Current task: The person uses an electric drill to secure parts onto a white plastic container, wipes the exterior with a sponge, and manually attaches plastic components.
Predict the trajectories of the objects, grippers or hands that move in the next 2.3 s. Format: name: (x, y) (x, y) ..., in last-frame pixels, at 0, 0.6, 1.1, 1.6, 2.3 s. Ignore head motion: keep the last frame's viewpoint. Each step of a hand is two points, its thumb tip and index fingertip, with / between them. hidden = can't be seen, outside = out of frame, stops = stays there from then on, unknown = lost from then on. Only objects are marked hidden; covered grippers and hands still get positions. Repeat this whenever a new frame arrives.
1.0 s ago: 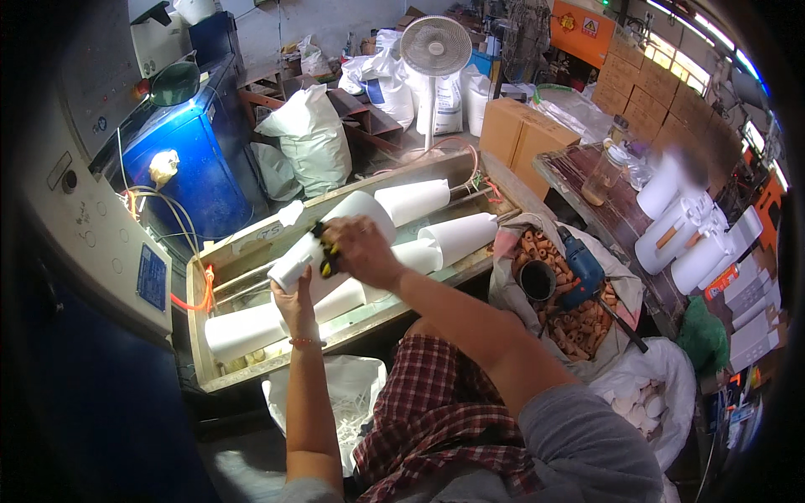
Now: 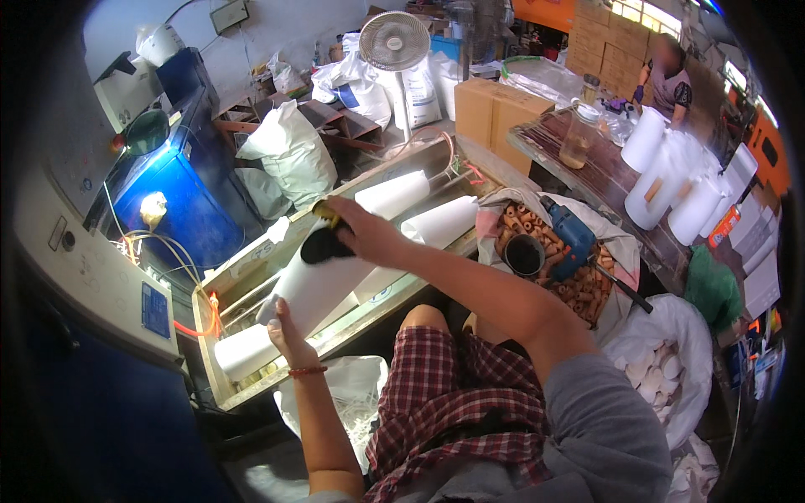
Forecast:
white plastic jug body: (314, 287) (356, 361) (427, 388) (440, 382) (447, 371)
yellow and black sponge: (326, 231) (459, 344) (577, 322) (583, 307) (583, 307)
left hand: (283, 305)/(281, 298) (320, 359)/(340, 352) (366, 377)/(365, 377) (380, 369)/(376, 372) (403, 360)/(387, 345)
right hand: (342, 235)/(332, 211) (480, 358)/(476, 355) (583, 322)/(582, 316) (579, 276)/(590, 273) (450, 341)/(452, 322)

